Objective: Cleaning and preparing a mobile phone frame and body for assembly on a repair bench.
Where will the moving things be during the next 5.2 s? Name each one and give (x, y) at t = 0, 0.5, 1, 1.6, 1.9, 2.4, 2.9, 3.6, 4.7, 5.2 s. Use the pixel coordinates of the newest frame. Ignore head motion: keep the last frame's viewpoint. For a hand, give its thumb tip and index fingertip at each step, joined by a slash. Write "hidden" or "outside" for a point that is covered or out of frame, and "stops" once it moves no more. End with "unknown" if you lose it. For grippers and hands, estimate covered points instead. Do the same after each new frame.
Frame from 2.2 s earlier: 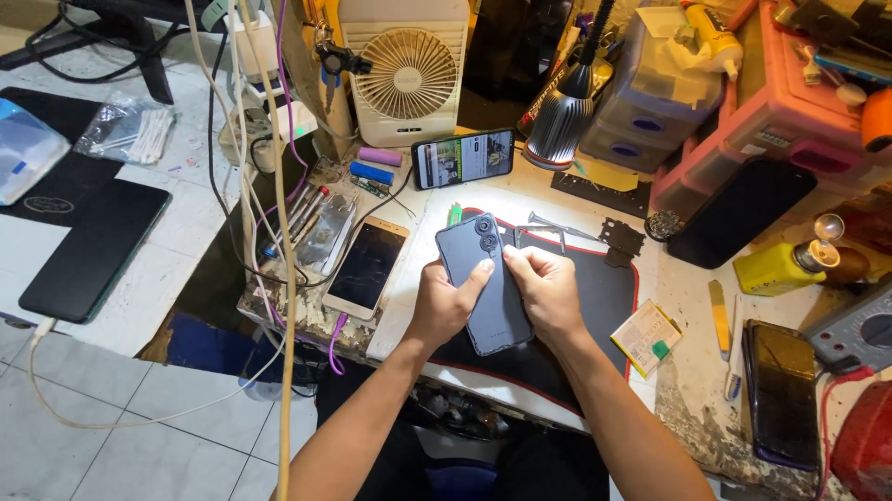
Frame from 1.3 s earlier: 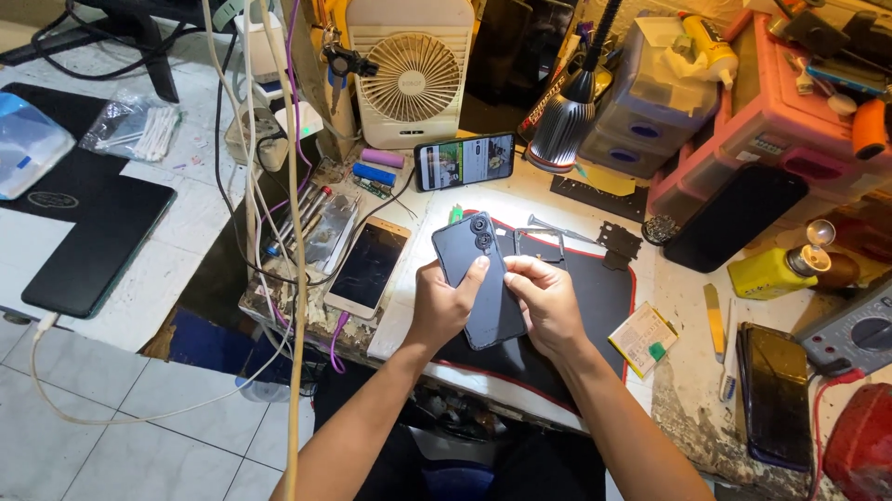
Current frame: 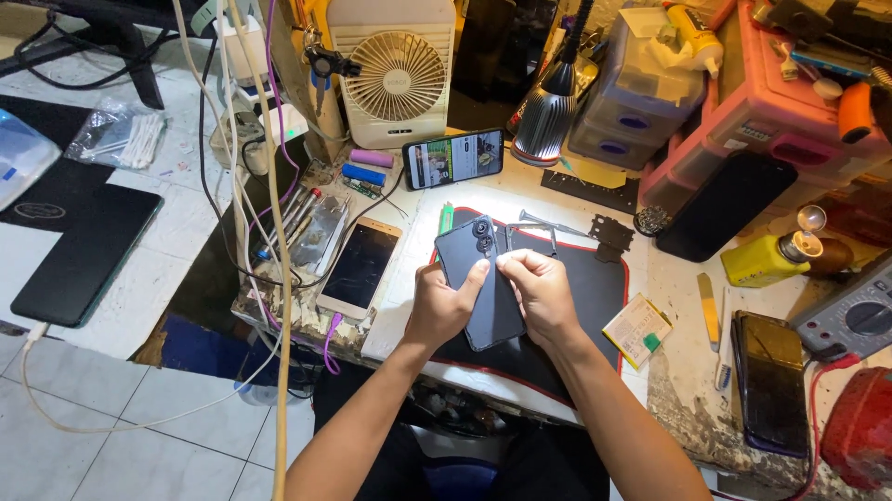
blue-gray phone back cover with camera rings: (481, 283) (476, 282) (480, 284) (481, 283) (488, 287) (490, 290) (490, 290) (486, 289) (476, 289) (457, 288)
left hand: (490, 261)/(480, 284) (495, 255)/(468, 288) (497, 257)/(487, 281) (495, 259)/(493, 274) (507, 267)/(500, 278) (507, 264)/(502, 268) (505, 272)/(500, 273) (504, 262)/(493, 281) (492, 261)/(472, 274) (477, 267)/(464, 282)
right hand: (503, 264)/(500, 263) (496, 268)/(493, 268) (499, 261)/(494, 250) (497, 261)/(489, 252) (505, 257)/(500, 255) (504, 256)/(498, 252) (507, 253)/(501, 254) (509, 249)/(495, 248) (513, 237)/(509, 243) (522, 302)/(523, 340)

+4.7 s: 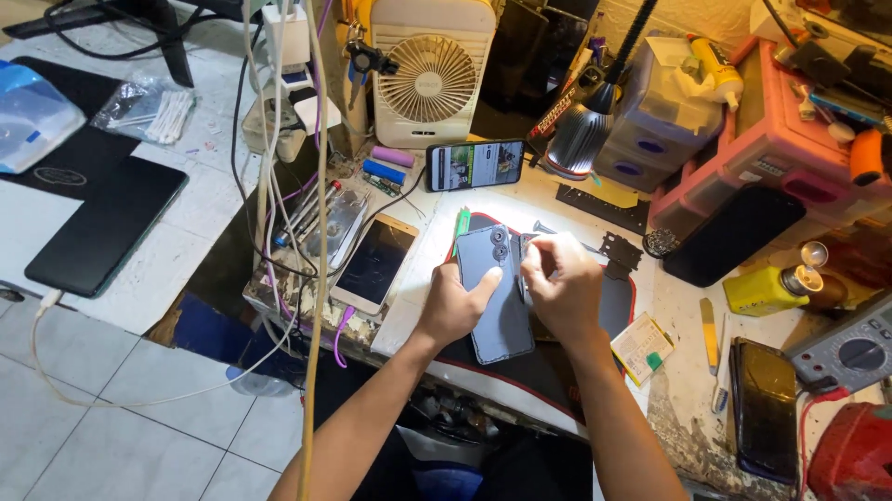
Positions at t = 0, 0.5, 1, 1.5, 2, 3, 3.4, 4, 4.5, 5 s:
blue-gray phone back cover with camera rings: (495, 294) (479, 291) (477, 287) (492, 299) (504, 298) (497, 293) (489, 285) (493, 291) (493, 293) (485, 288)
left hand: (514, 268)/(492, 279) (500, 272)/(487, 286) (483, 266)/(494, 267) (512, 289)/(501, 289) (521, 272)/(509, 278) (515, 273)/(499, 287) (491, 263)/(477, 285) (516, 271)/(497, 272) (508, 253)/(485, 290) (498, 262)/(479, 298)
right hand: (535, 246)/(530, 252) (543, 311)/(541, 348) (466, 439)/(479, 450) (533, 276)/(526, 272) (525, 258)/(515, 254) (562, 259)/(574, 284) (490, 428)/(548, 402) (519, 256)/(515, 251) (518, 253)/(516, 258) (526, 318)/(545, 353)

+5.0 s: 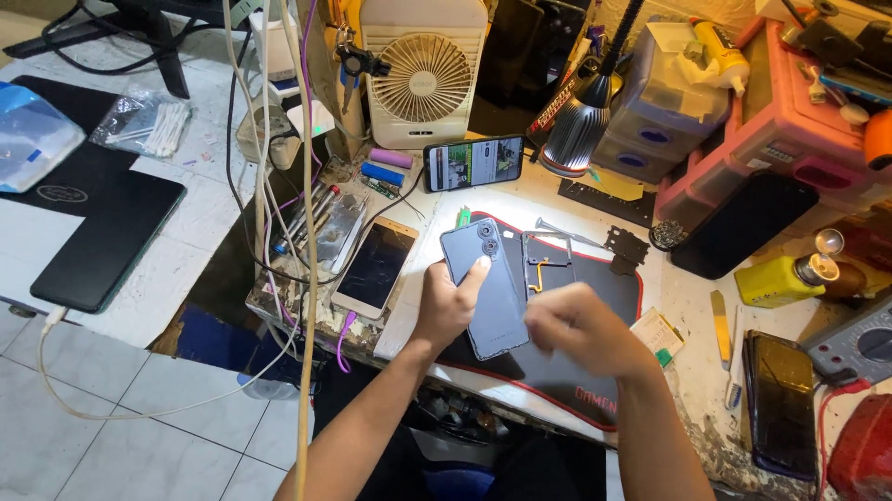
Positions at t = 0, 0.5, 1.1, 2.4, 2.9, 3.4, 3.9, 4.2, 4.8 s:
blue-gray phone back cover with camera rings: (484, 288) (487, 290) (493, 296) (497, 299) (496, 304) (480, 291) (489, 296) (495, 304) (496, 306)
left hand: (496, 261)/(478, 299) (491, 263)/(472, 295) (517, 259)/(483, 297) (518, 262)/(484, 299) (515, 266)/(484, 304) (494, 255)/(471, 289) (494, 269)/(467, 301) (514, 275)/(494, 302) (517, 271)/(502, 296)
right hand: (525, 319)/(545, 354) (483, 413)/(489, 423) (516, 247)/(506, 250) (518, 250)/(514, 258) (530, 250)/(532, 268) (546, 271)/(556, 305) (544, 406)/(558, 387) (524, 257)/(513, 248) (520, 260)/(514, 252)

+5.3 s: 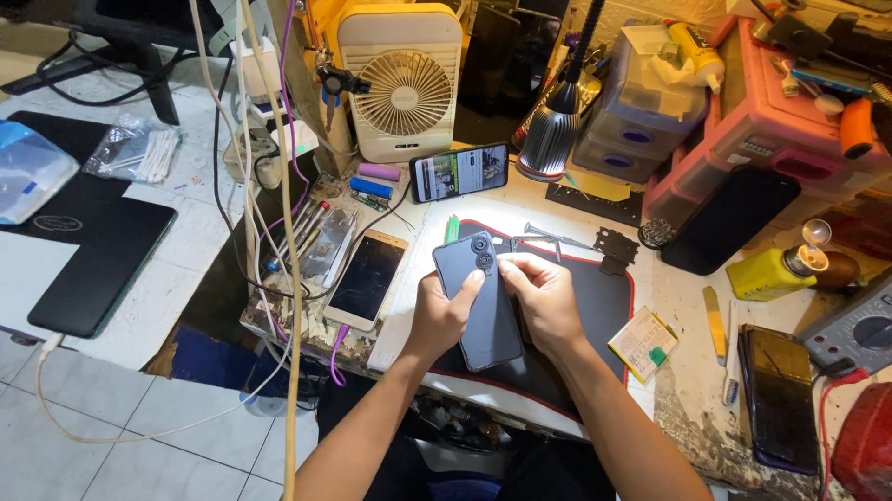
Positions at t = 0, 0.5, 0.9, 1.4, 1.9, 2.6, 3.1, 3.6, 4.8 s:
blue-gray phone back cover with camera rings: (478, 301) (489, 311) (492, 311) (495, 297) (503, 303) stops
left hand: (485, 271)/(477, 292) (507, 280)/(493, 275) (511, 279)/(497, 288) (496, 239)/(505, 244) (503, 245)/(511, 253) stops
right hand: (496, 264)/(489, 263) (500, 263)/(497, 257) (507, 258)/(505, 257) (515, 251)/(509, 245) (521, 252)/(518, 254) (521, 251)/(517, 251) stops

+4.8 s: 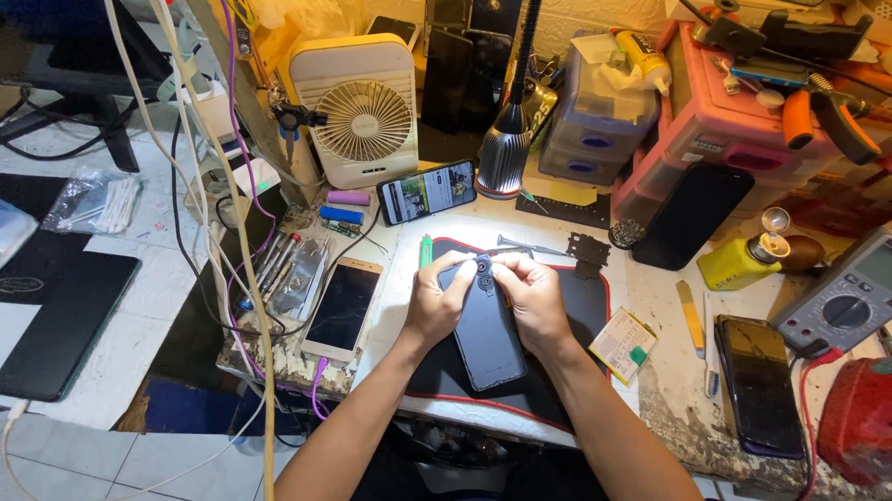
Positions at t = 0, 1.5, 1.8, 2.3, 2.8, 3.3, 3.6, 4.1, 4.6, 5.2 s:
blue-gray phone back cover with camera rings: (482, 321) (484, 324) (485, 321) (491, 325) (487, 317) (484, 318) (482, 322) (470, 313) (469, 307) (470, 320)
left hand: (473, 263)/(483, 269) (475, 264)/(485, 269) (476, 261)/(489, 267) (481, 267)/(488, 265) (473, 267)/(480, 261) (471, 268)/(469, 294) (475, 269)/(478, 286) (469, 260)/(472, 275) (453, 248)/(460, 245) (487, 264)/(491, 267)
right hand: (492, 265)/(488, 260) (492, 266)/(487, 262) (495, 263)/(489, 264) (505, 266)/(503, 262) (504, 257)/(503, 256) stops

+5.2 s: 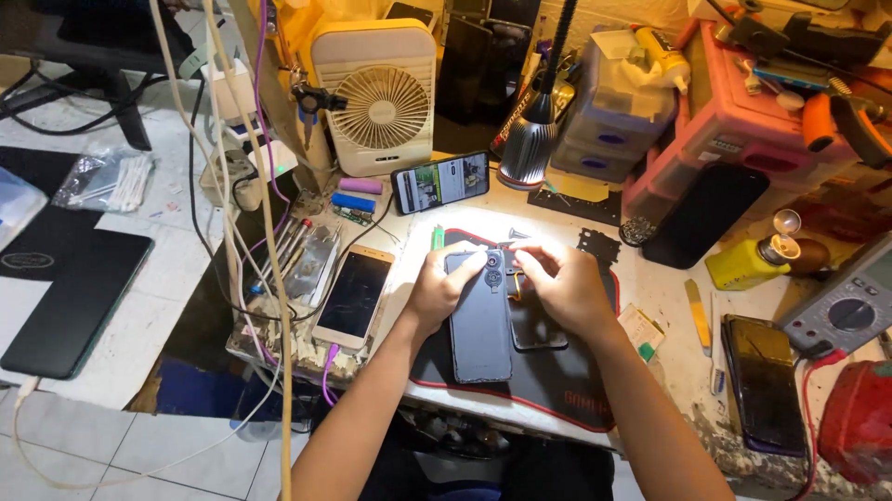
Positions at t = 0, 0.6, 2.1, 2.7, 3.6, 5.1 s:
blue-gray phone back cover with camera rings: (478, 315) (484, 329) (471, 337) (465, 337) (465, 335) (471, 343)
left hand: (497, 259)/(501, 262) (510, 268)/(513, 279) (496, 286)/(503, 290) (488, 283)/(496, 287) (488, 283)/(497, 286) (498, 294)/(505, 287)
right hand: (520, 258)/(511, 260) (511, 267)/(510, 280) (506, 286)/(506, 289) (495, 282)/(501, 288) (504, 279)/(501, 284) (525, 280)/(526, 293)

